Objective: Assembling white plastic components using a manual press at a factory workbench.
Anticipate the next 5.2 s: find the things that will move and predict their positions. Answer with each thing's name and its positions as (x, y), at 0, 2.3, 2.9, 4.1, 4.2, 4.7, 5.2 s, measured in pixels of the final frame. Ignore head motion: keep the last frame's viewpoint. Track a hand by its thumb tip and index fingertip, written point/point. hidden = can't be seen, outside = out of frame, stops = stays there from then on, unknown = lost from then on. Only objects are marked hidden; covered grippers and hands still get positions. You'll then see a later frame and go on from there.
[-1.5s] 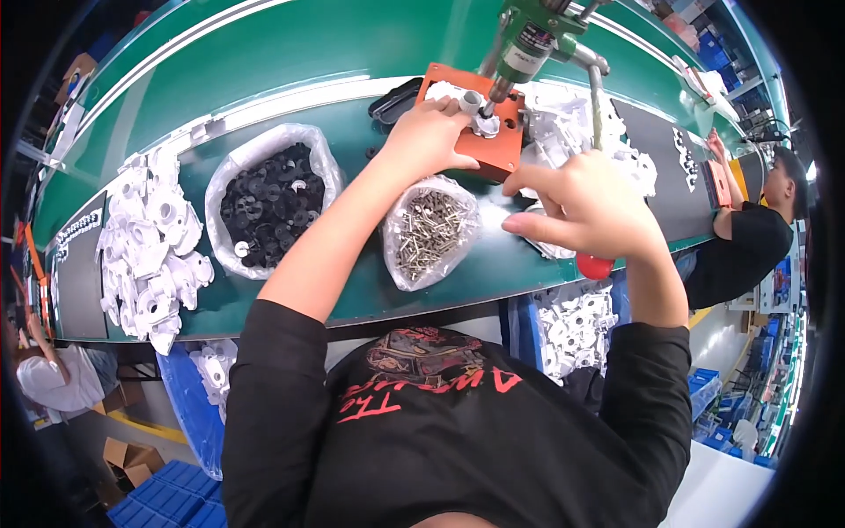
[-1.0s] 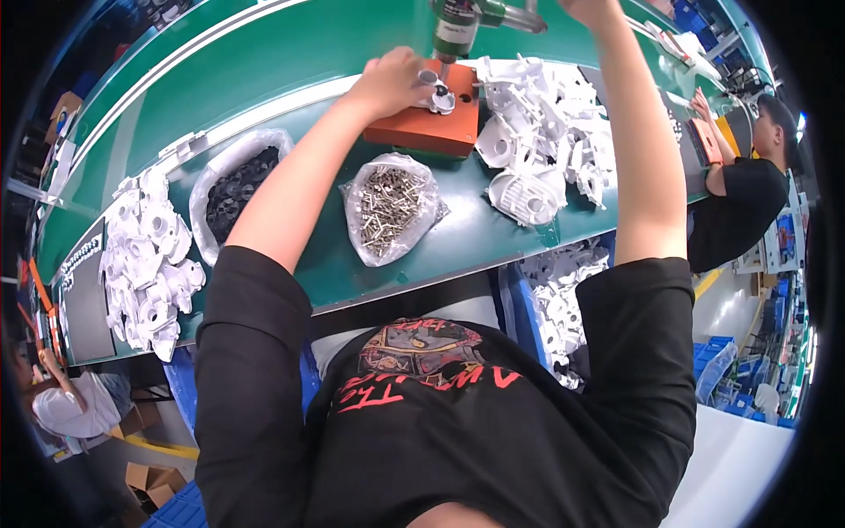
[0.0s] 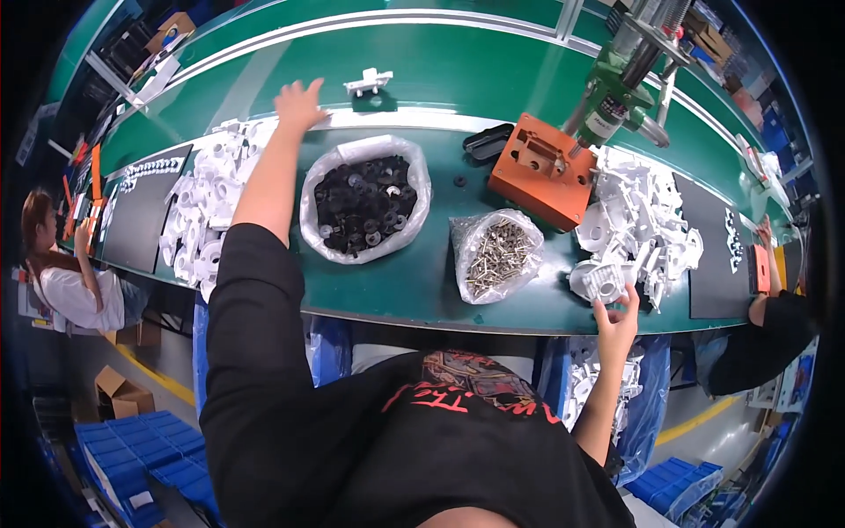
white plastic base plate: (601, 281) (534, 260) (535, 206) (544, 168) stops
white plastic housing with socket: hidden (513, 241) (531, 184) (543, 157) stops
small metal pin: hidden hidden hidden (488, 242) (506, 239) (536, 233) (551, 254)
left hand: (325, 109)/(320, 79) (518, 244)/(517, 192) (510, 226)/(498, 214) (526, 169)/(533, 145) (489, 156)/(492, 135) (353, 178)/(355, 163) (347, 175)/(359, 155)
right hand: (599, 303)/(629, 282) (533, 250)/(547, 194) (527, 284)/(606, 205) (504, 255)/(499, 243) (515, 253)/(511, 241) (549, 245)/(539, 233) (558, 254)/(568, 245)

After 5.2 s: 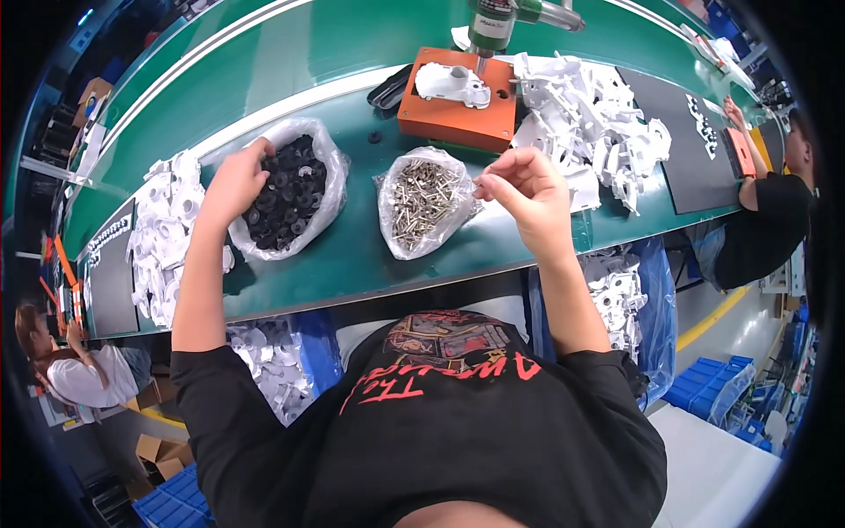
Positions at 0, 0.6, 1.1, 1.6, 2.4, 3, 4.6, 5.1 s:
metal press lever: (568, 5) (568, 5) (568, 5) (568, 5) (568, 5) (568, 5) outside (552, 63)
black plastic washer: (268, 161) (449, 59) (479, 81) (482, 83) (482, 86) (468, 85) stops
small metal pin: (479, 181) (518, 140) (483, 90) (492, 81) (492, 78) (486, 76) hidden hidden
left hand: (261, 172)/(266, 148) (441, 49)/(435, 54) (473, 70)/(472, 72) (479, 76)/(477, 74) (478, 73)/(481, 68) (461, 124)/(456, 96) (457, 138)/(461, 98) (453, 139)/(457, 100)
right hand: (487, 178)/(497, 165) (522, 141)/(522, 132) (489, 85)/(489, 82) (494, 81)/(498, 78) (494, 78)/(498, 76) (486, 74)/(491, 71) outside (531, 234)/(538, 204)

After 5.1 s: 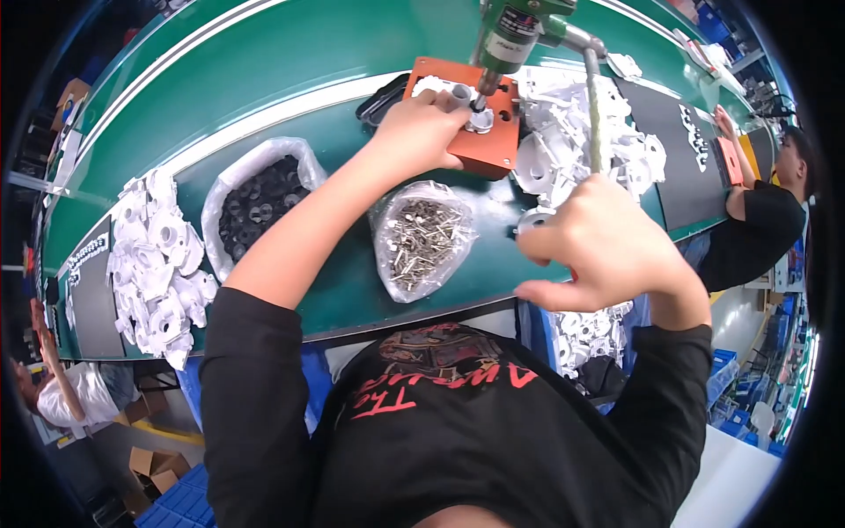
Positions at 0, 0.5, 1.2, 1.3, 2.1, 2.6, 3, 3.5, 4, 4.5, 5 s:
metal press lever: (594, 116) (597, 33) (602, 23) stops
white plastic base plate: (458, 110) (480, 114) (475, 58) stops
white plastic housing with socket: (457, 99) (474, 100) (474, 51) stops
white plastic base plate: (536, 223) (536, 223) (546, 232) (544, 229) (554, 221) (407, 234) (418, 241) (452, 242) (437, 122) (476, 101) (463, 110)
white plastic housing with socket: hidden hidden hidden hidden (159, 205) (381, 211) (379, 226) (423, 225) (420, 109) (471, 90) (462, 100)
left hand: (453, 160)/(461, 118) (471, 103)/(462, 69) (289, 84)/(281, 76) (276, 147)/(269, 134) (157, 200)/(155, 188) (357, 205)/(377, 187) (350, 217)/(372, 200) (367, 241)/(378, 194) (410, 160)/(398, 145) (451, 101)/(455, 95) (439, 111)/(445, 94)
right hand: (541, 283)/(550, 251) outside (554, 251)/(557, 215) (554, 241)/(557, 208) (553, 224)/(556, 204) (403, 285)/(406, 189) (386, 284)/(422, 185) (459, 252)/(453, 151) (445, 244)/(499, 164) (438, 255)/(427, 235) (432, 240)/(435, 227)

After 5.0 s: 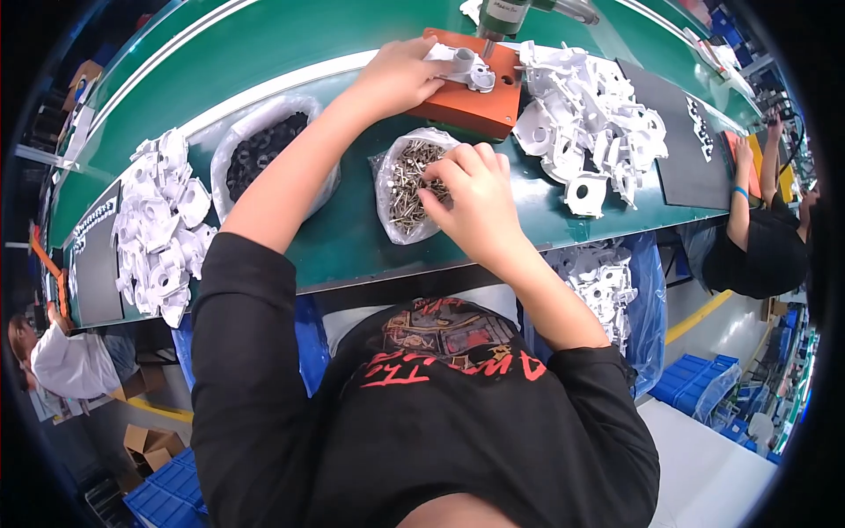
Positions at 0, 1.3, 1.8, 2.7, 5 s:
black plastic washer: hidden (250, 99) (423, 35) (476, 69) (484, 70)
small metal pin: (425, 182) (438, 142) (508, 157) (496, 90) hidden
left hand: (437, 74)/(444, 59) (266, 90)/(262, 90) (426, 30)/(420, 31) (479, 61)/(478, 52) (462, 120)/(462, 79)
right hand: (430, 191)/(432, 176) (453, 172)/(444, 154) (515, 166)/(515, 150) (501, 87)/(498, 84) unknown

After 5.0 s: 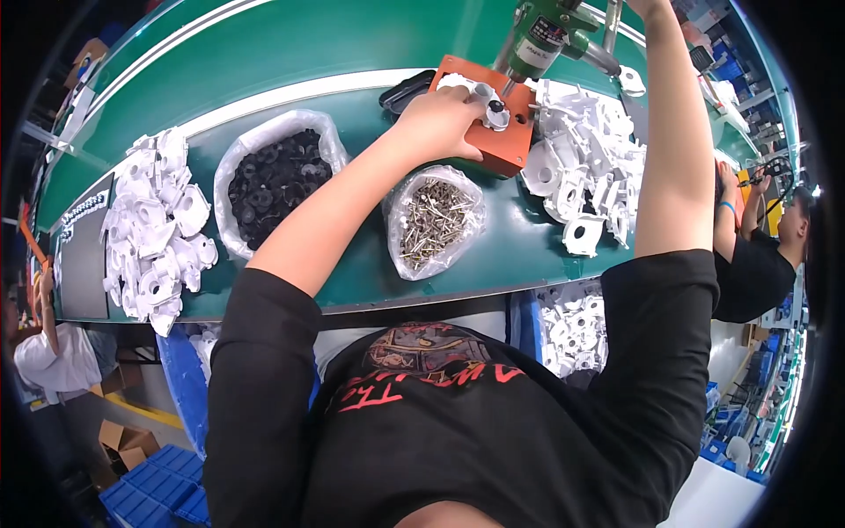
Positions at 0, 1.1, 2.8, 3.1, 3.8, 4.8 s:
metal press lever: (613, 26) (616, 50) (632, 54) stops
white plastic base plate: (479, 107) (491, 113) (474, 40) stops
white plastic housing with socket: (478, 96) (487, 101) (475, 35) stops
white plastic base plate: (582, 235) (582, 235) (593, 224) (540, 214) (456, 289) (456, 270)
white plastic housing with socket: hidden hidden (153, 224) (151, 226) (428, 274) (440, 256)
left hand: (470, 154)/(474, 112) (488, 101)/(483, 77) (160, 208)/(142, 212) (151, 221)/(137, 225) (400, 292)/(398, 251) (428, 250)/(434, 227)
right hand: outside outside (599, 245)/(602, 234) (557, 235)/(550, 221) (487, 269)/(457, 240) (473, 263)/(445, 243)

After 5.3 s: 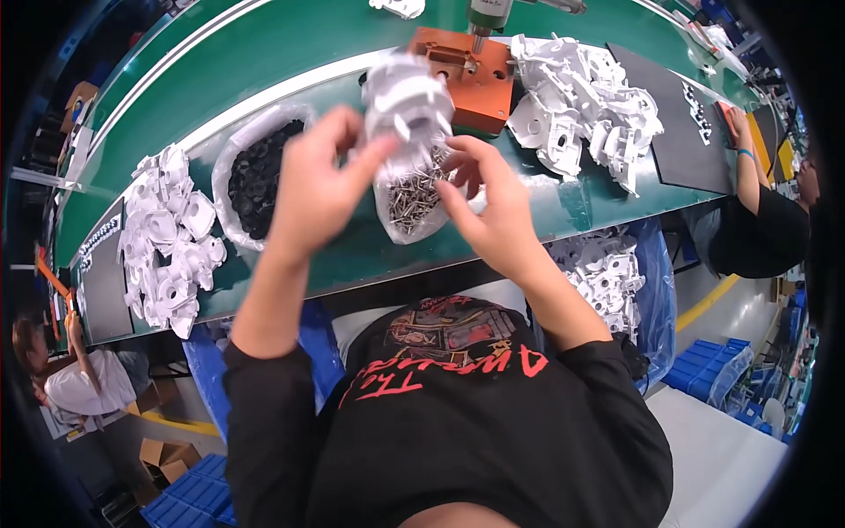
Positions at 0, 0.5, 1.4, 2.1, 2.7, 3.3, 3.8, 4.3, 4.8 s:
white plastic base plate: (415, 119) (459, 60) (448, 69) stops
white plastic housing with socket: (403, 96) (454, 49) (447, 61) stops
black plastic washer: hidden hidden hidden (287, 120) (431, 36) (473, 61) stops
small metal pin: hidden hidden (412, 185) (437, 157) (502, 154) (504, 154) (501, 122) (480, 57) (483, 55)
left hand: (391, 142)/(374, 143) (435, 64)/(442, 57) (366, 94)/(364, 65) (285, 113)/(283, 113) (440, 25)/(437, 23) (475, 51)/(474, 47) (471, 49)/(464, 41) (458, 114)/(449, 68) (460, 114)/(451, 69)
right hand: (438, 183)/(442, 153) (407, 191)/(407, 178) (420, 187)/(417, 176) (443, 167)/(441, 156) (507, 158)/(504, 148) (509, 155)/(507, 148) (502, 131)/(501, 122) (482, 52)/(487, 50) (481, 57)/(487, 55)

